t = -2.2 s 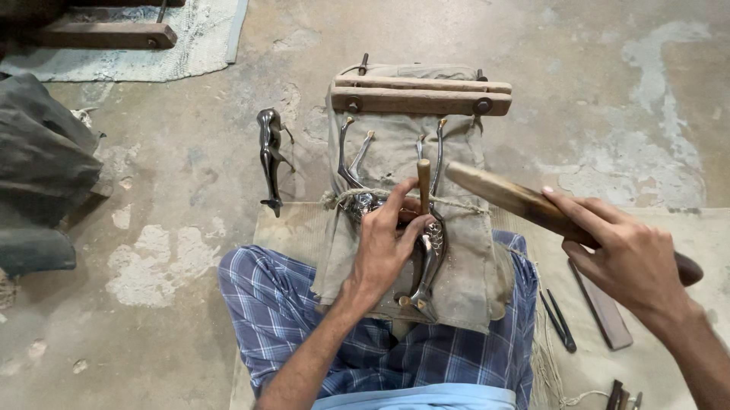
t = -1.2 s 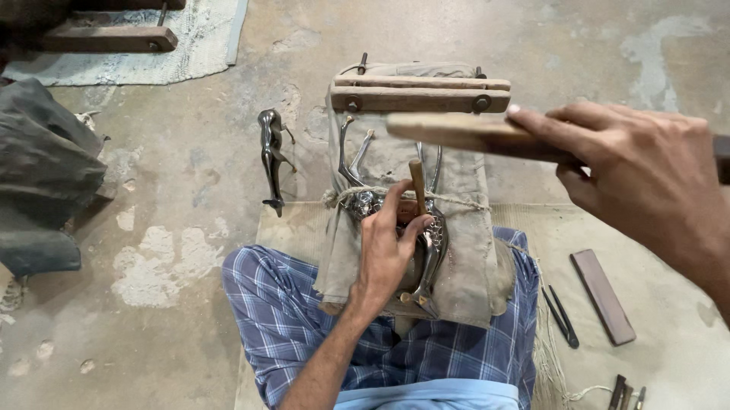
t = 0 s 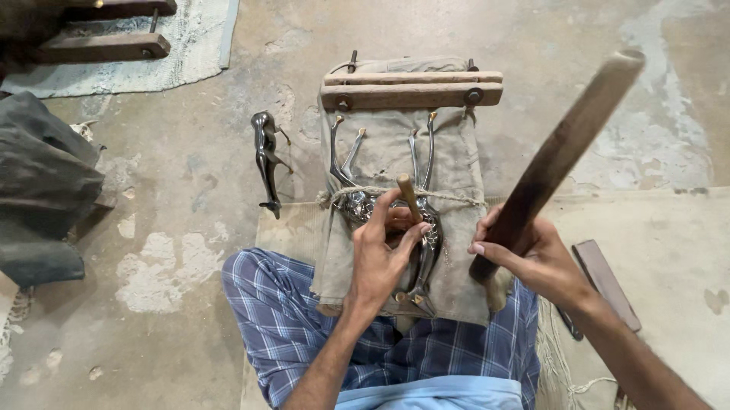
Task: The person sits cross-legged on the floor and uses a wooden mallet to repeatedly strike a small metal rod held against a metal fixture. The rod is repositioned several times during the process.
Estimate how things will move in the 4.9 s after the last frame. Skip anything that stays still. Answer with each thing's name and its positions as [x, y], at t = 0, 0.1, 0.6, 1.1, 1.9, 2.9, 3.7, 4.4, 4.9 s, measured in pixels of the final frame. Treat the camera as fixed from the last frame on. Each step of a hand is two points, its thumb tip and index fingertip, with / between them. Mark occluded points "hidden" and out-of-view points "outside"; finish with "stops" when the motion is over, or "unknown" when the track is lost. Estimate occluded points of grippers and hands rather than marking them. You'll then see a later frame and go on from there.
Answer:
long wooden mallet stick: [545, 173] [530, 161] [533, 159] [551, 150] [570, 182] [574, 208] [575, 231] [568, 255] [586, 216]
small brownish metal rod (chisel): [411, 203] [411, 203] [412, 202] [415, 202] [433, 203] [437, 205] [471, 215] [478, 234] [463, 214]
left hand: [425, 227]/[407, 193] [425, 225]/[408, 191] [426, 226]/[408, 191] [430, 226]/[412, 193] [437, 231]/[429, 190] [440, 231]/[430, 189] [449, 246]/[470, 205] [450, 254]/[482, 220] [443, 241]/[460, 202]
right hand: [481, 249]/[483, 221] [495, 242]/[495, 203] [540, 189]/[517, 128] [547, 177]/[519, 129] [566, 199]/[539, 146] [563, 225]/[537, 186] [577, 257]/[585, 200] [571, 273]/[588, 239] [575, 243]/[584, 190]

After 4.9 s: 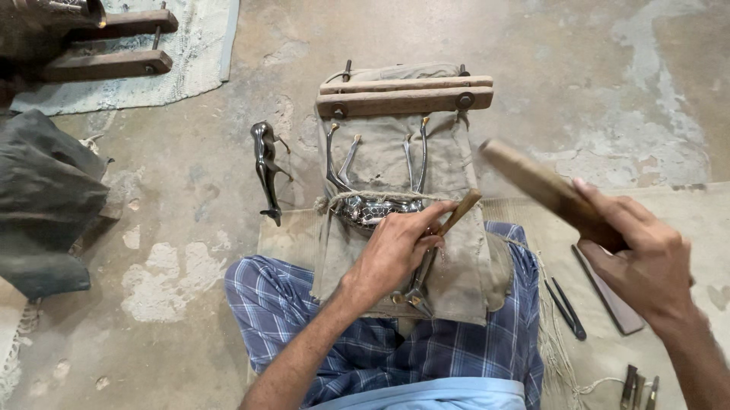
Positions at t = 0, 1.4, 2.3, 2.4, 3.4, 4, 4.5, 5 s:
long wooden mallet stick: [582, 212] [585, 203] [573, 220] [567, 230] [588, 252] [558, 264] [566, 283] [581, 246]
small brownish metal rod (chisel): [457, 214] [441, 211] [464, 214] [466, 216] [474, 237] [475, 236] [466, 226] [471, 234]
left hand: [438, 241]/[454, 202] [442, 238]/[434, 201] [447, 242]/[461, 203] [448, 242]/[463, 204] [447, 257]/[478, 225] [445, 260]/[473, 227] [449, 254]/[467, 215] [448, 258]/[471, 221]
right hand: [573, 240]/[578, 186] [583, 228]/[556, 178] [572, 261]/[589, 206] [568, 272]/[579, 218] [562, 295]/[593, 250] [564, 288]/[589, 251] [549, 299]/[548, 247] [571, 291]/[584, 242]

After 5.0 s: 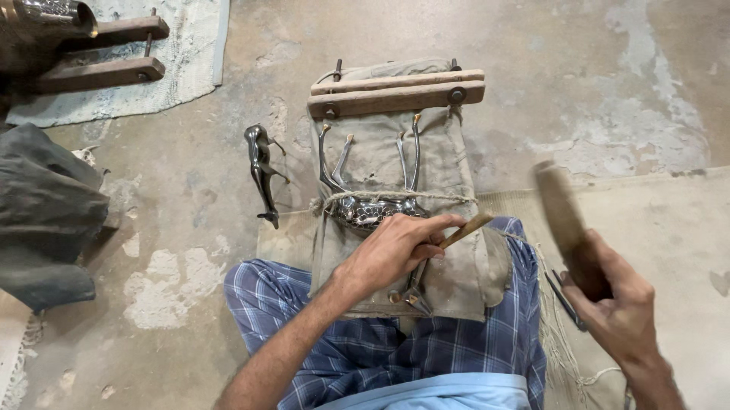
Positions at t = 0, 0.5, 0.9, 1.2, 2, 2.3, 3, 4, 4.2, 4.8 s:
long wooden mallet stick: [573, 239] [555, 270] [571, 264] [560, 270] [555, 273] [551, 289] [557, 271] [557, 282] [561, 288] [546, 280]
small brownish metal rod (chisel): [463, 231] [472, 247] [464, 235] [461, 232] [465, 241] [462, 245] [462, 246] [465, 247] [466, 247] [450, 225]
left hand: [441, 256]/[462, 219] [442, 266]/[471, 232] [438, 260]/[464, 227] [437, 260]/[461, 222] [439, 265]/[465, 231] [438, 267]/[463, 231] [435, 267]/[462, 232] [435, 269]/[466, 235] [439, 267]/[466, 233] [433, 251]/[449, 215]
right hand: [565, 285]/[575, 235] [557, 291]/[577, 250] [567, 285]/[583, 237] [558, 300]/[564, 247] [553, 306]/[566, 258] [545, 310]/[555, 262] [560, 296]/[577, 254] [552, 312]/[572, 266] [550, 316]/[570, 263] [547, 307]/[550, 254]

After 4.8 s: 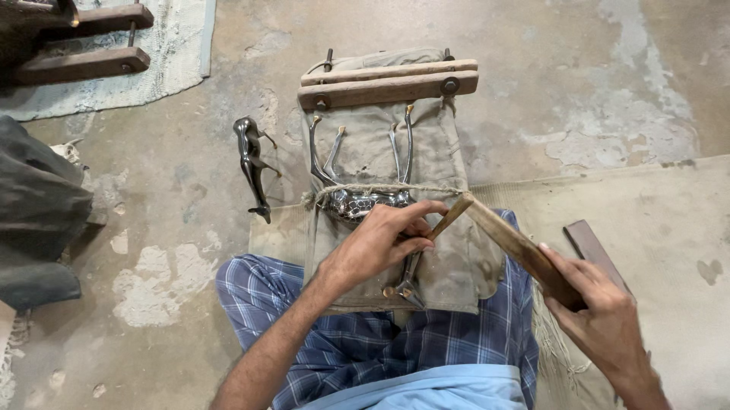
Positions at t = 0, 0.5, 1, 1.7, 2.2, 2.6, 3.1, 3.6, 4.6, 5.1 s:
long wooden mallet stick: [544, 272] [562, 251] [565, 257] [561, 257] [561, 267] [578, 241] [558, 262] [610, 293] [602, 277] [559, 253]
small brownish metal rod (chisel): [448, 219] [453, 225] [453, 224] [455, 228] [455, 227] [456, 229] [456, 231] [407, 182] [412, 192] [451, 217]
left hand: [431, 245]/[447, 208] [430, 250]/[451, 212] [430, 253]/[452, 214] [433, 255]/[455, 215] [431, 251]/[455, 213] [432, 254]/[457, 217] [430, 256]/[456, 220] [410, 216]/[403, 173] [412, 224]/[412, 174] [435, 247]/[451, 206]
right hand: [545, 299]/[549, 247] [567, 274]/[573, 222] [571, 280]/[578, 230] [570, 287]/[578, 233] [560, 301]/[572, 248] [562, 289]/[584, 237] [570, 289]/[582, 240] [514, 297]/[528, 290] [520, 287]/[530, 286] [517, 295]/[534, 270]

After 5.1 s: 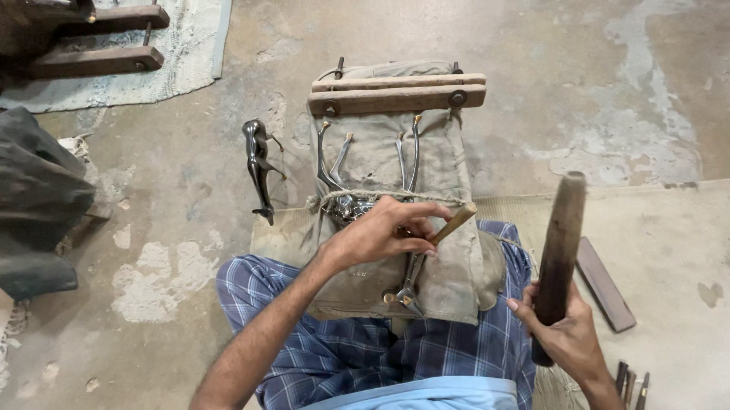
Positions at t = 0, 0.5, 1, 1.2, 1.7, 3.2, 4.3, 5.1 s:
long wooden mallet stick: [558, 264] [549, 249] [568, 235] [565, 241] [583, 233] [574, 234] [561, 250] [558, 267]
right hand: [515, 304]/[533, 280] [541, 284]/[564, 239] [565, 275]/[581, 220] [561, 276]/[577, 221] [569, 275]/[587, 222] [565, 284]/[576, 229] [562, 282]/[581, 228] [560, 299]/[580, 240]

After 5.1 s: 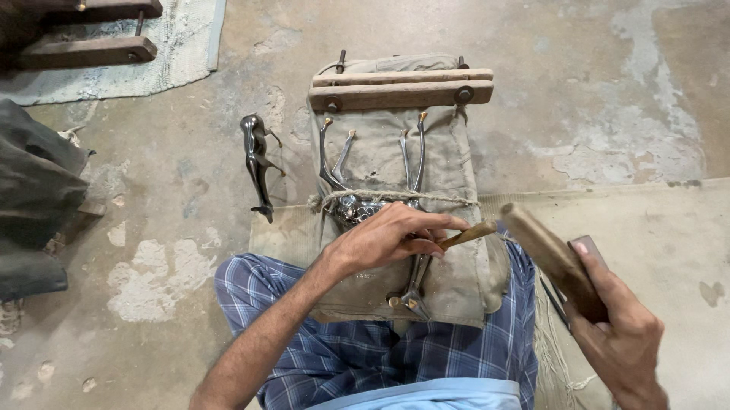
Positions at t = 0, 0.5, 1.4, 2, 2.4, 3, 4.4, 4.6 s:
long wooden mallet stick: [563, 270] [574, 272] [561, 269] [582, 251] [561, 264] [584, 265] [558, 237] [590, 229]
small brownish metal rod (chisel): [465, 237] [467, 239] [468, 232] [470, 233] [469, 232] [453, 219] stops
left hand: [439, 254]/[469, 223] [441, 254]/[472, 226] [442, 251]/[471, 217] [441, 252]/[471, 220] [441, 251]/[471, 218] [433, 242]/[457, 206] stops
right hand: [565, 302]/[587, 244] [564, 307]/[583, 256] [567, 302]/[593, 245] [565, 305]/[583, 244] [567, 301]/[588, 241] [517, 306]/[527, 291] [573, 277]/[588, 225] [573, 281]/[588, 227]

